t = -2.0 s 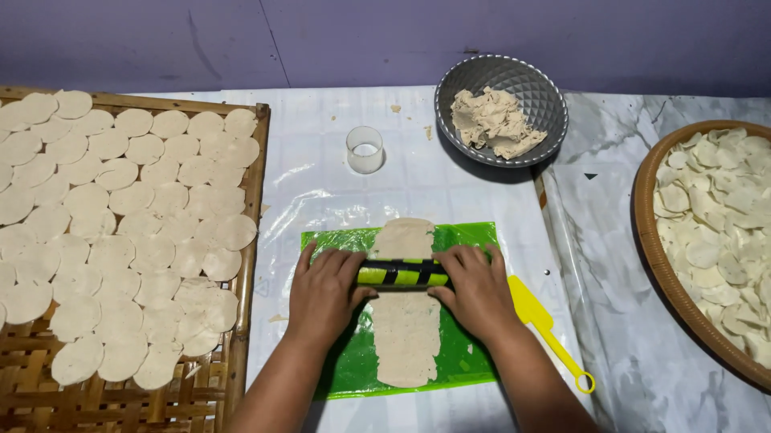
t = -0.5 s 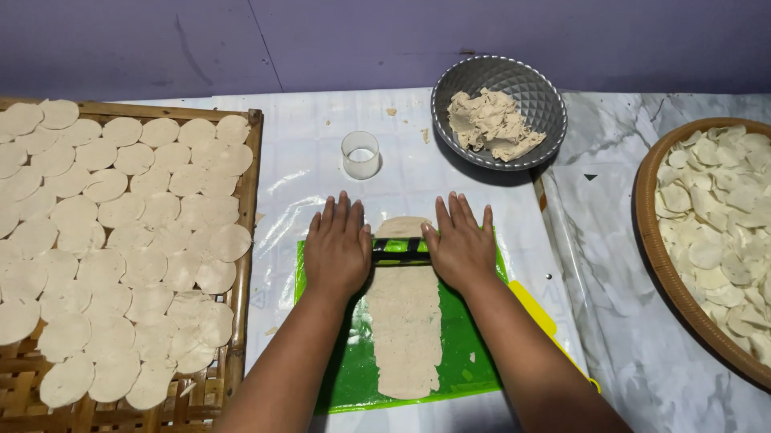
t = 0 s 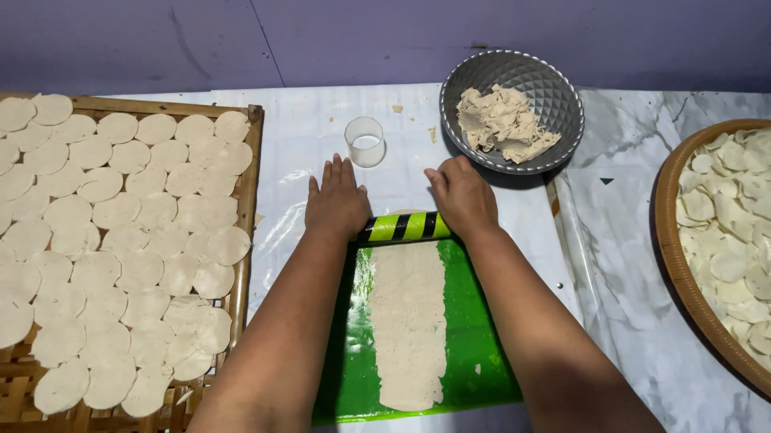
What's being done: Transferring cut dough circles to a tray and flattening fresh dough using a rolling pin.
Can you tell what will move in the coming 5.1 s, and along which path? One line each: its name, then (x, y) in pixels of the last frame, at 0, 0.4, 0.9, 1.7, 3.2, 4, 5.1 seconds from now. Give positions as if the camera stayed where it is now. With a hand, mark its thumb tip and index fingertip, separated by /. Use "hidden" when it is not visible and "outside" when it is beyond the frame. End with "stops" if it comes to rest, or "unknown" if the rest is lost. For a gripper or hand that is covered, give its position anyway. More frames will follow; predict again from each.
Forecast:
green and black striped rolling pin: (402, 227) (402, 241) (406, 368) (410, 354) (425, 419) (316, 198) (315, 215)
yellow plastic spatula: (562, 358) (562, 358) (562, 358) (562, 358) (561, 350) (428, 233) (562, 325)
left hand: (359, 189)/(345, 159) (358, 200)/(345, 173) (364, 336)/(348, 299) (363, 331)/(343, 284) outside/(366, 397) (314, 254)/(285, 236) (396, 231)/(395, 221)
right hand: (428, 178)/(443, 174) (439, 262)/(438, 228) (432, 383)/(446, 328) (442, 325)/(460, 282) (552, 367)/(556, 332) (423, 239)/(416, 230) (553, 322)/(552, 309)

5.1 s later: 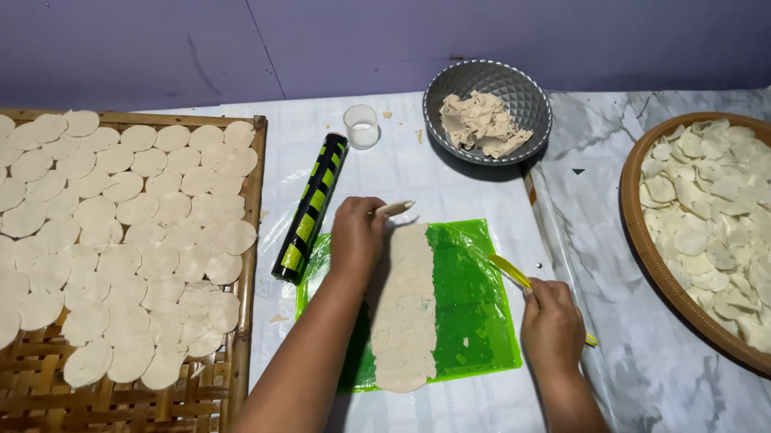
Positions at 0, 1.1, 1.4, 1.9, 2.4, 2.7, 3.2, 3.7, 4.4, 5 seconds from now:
green and black striped rolling pin: (311, 207) (314, 200) (313, 199) (310, 210) (310, 210) (310, 210) (313, 206) (364, 308) (365, 276) (373, 286)
yellow plastic spatula: (536, 293) (528, 307) (525, 307) (526, 302) (527, 303) (526, 302) (528, 304) stops
trimmed dough strip: (393, 209) (360, 304) (360, 304) (368, 303) (364, 303) (362, 301) (360, 302) hidden hidden hidden
left hand: (384, 218)/(382, 210) (320, 264)/(300, 243) (314, 253)/(293, 234) (362, 296)/(351, 292) (355, 293)/(349, 289) (348, 293)/(337, 286) (303, 258)/(276, 236) (321, 327)/(326, 292) (327, 242)/(318, 220) (323, 262)/(309, 231)
right hand: (529, 294)/(528, 282) (516, 319)/(523, 293) (519, 318)/(519, 293) (523, 315)/(522, 287) (524, 315)/(522, 287) (523, 315)/(521, 287) (525, 315)/(528, 290) (404, 331)/(395, 281) (388, 247)/(397, 221) (388, 304)/(405, 260)

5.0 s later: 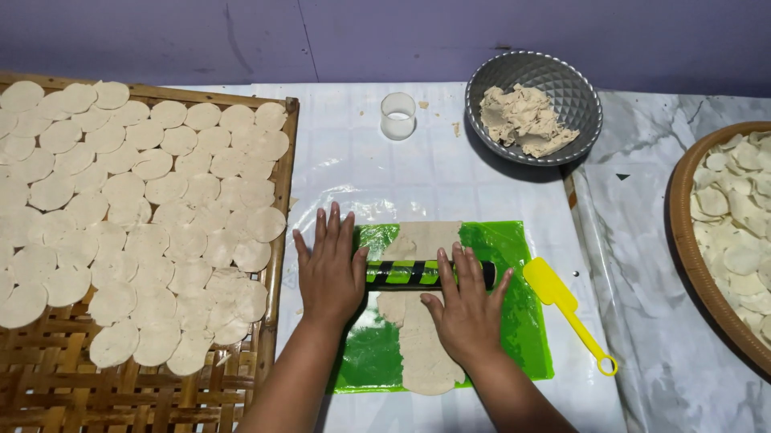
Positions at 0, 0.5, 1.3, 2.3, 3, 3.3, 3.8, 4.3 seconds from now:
green and black striped rolling pin: (410, 274) (403, 229) (402, 232) (410, 323) (412, 318) (411, 347) (410, 347) (414, 380)
left hand: (361, 247)/(347, 214) (363, 201)/(353, 175) (357, 178)/(336, 141) (373, 308)/(357, 272) (368, 291)/(352, 251) (368, 335)/(356, 294) (372, 298)/(348, 261) (377, 362)/(361, 320)
right hand: (423, 293)/(444, 249) (425, 202)/(429, 181) (431, 250)/(430, 215) (432, 298)/(433, 264) (437, 282)/(442, 250) (442, 332)/(454, 292) (440, 294)/(448, 260) (440, 362)/(453, 317)

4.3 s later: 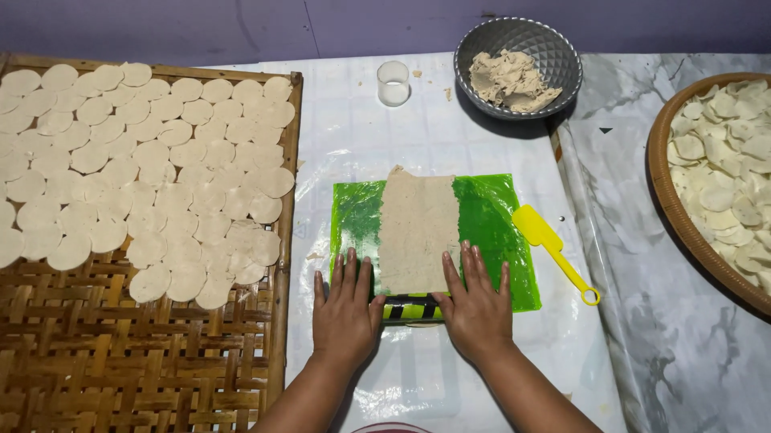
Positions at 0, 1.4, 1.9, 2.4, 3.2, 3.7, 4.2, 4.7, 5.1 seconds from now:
green and black striped rolling pin: (412, 308) (428, 327) (412, 225) (410, 197) (406, 183) (410, 197) (400, 217) (405, 202) (405, 202)
yellow plastic spatula: (553, 249) (553, 249) (553, 249) (553, 249) (551, 255) (530, 198) (423, 173) (488, 176) (506, 198)
left hand: (379, 295)/(364, 260) (404, 331)/(394, 293) (382, 241)/(379, 210) (377, 167)/(369, 143) (380, 142)/(363, 120) (377, 171)/(361, 139) (377, 217)/(360, 183) (366, 189)/(363, 163) (398, 174)/(394, 170)
right hand: (436, 294)/(446, 253) (453, 334)/(464, 291) (443, 248)/(443, 215) (430, 165)/(446, 144) (533, 255)/(556, 238) (532, 208)/(534, 197) (420, 179)/(421, 176) (489, 177)/(480, 177) (503, 200)/(503, 193)

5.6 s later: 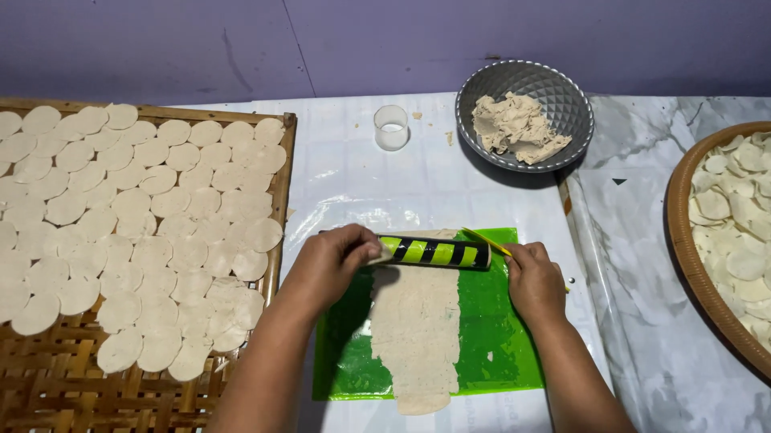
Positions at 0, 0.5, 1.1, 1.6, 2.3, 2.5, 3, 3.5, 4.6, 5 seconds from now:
yellow plastic spatula: (508, 253) (558, 182) (552, 118) (536, 136) (560, 130) (556, 132) (552, 139) (535, 135) (401, 301) (409, 306)
small dough scrap: (378, 256) (377, 292) (375, 294) (375, 294) (375, 294) (375, 294) (375, 294) (375, 294) (375, 294) hidden
left hand: (373, 246)/(373, 244) (366, 302)/(365, 288) (342, 296)/(350, 295) (340, 297)/(348, 296) (338, 296)/(348, 297) (338, 295)/(348, 297) (337, 294)/(347, 295) (336, 293)/(347, 295) (340, 296)/(346, 286) (399, 344)/(357, 280)
right hand: (509, 261)/(505, 248) (555, 188)/(554, 181) (544, 133)/(546, 123) (529, 146)/(533, 136) (555, 135)/(555, 134) (547, 145)/(549, 136) (492, 146)/(538, 141) (481, 140)/(527, 148) (408, 324)/(392, 293) (418, 324)/(402, 296)

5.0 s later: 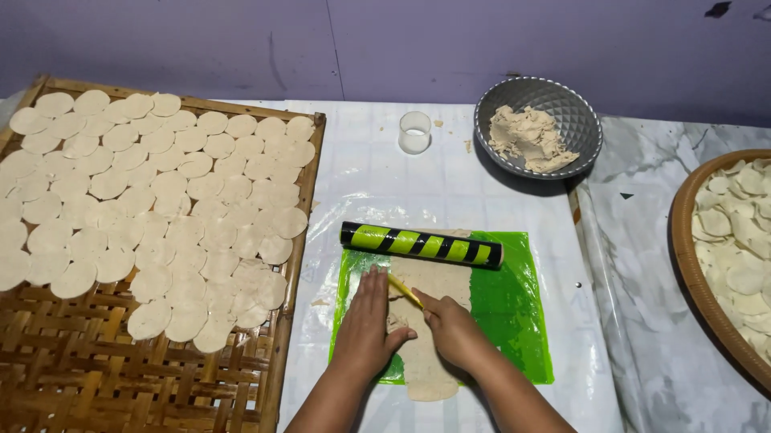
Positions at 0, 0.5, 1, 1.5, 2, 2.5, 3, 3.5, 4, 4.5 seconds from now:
green and black striped rolling pin: (422, 245) (422, 245) (415, 245) (398, 287) (398, 295) (395, 262) (399, 294) (393, 295) (405, 325) (393, 307)
yellow plastic spatula: (422, 303) (573, 309) (549, 323) stops
left hand: (413, 335)/(377, 271) (398, 298)/(386, 268) (392, 295)/(374, 257) (351, 263)/(343, 233) (359, 267)/(350, 239) (359, 216)/(346, 189) (360, 276)/(345, 244) (358, 318)/(354, 277) (365, 337)/(354, 304) (361, 284)/(347, 259)
right hand: (430, 318)/(416, 292) (569, 330)/(576, 299) (462, 272)/(456, 235) (434, 302)/(429, 272) (414, 297)/(441, 264) (415, 225)/(424, 198) (417, 287)/(441, 247) (431, 316)/(427, 284) (428, 349)/(436, 303) (420, 291)/(431, 261)

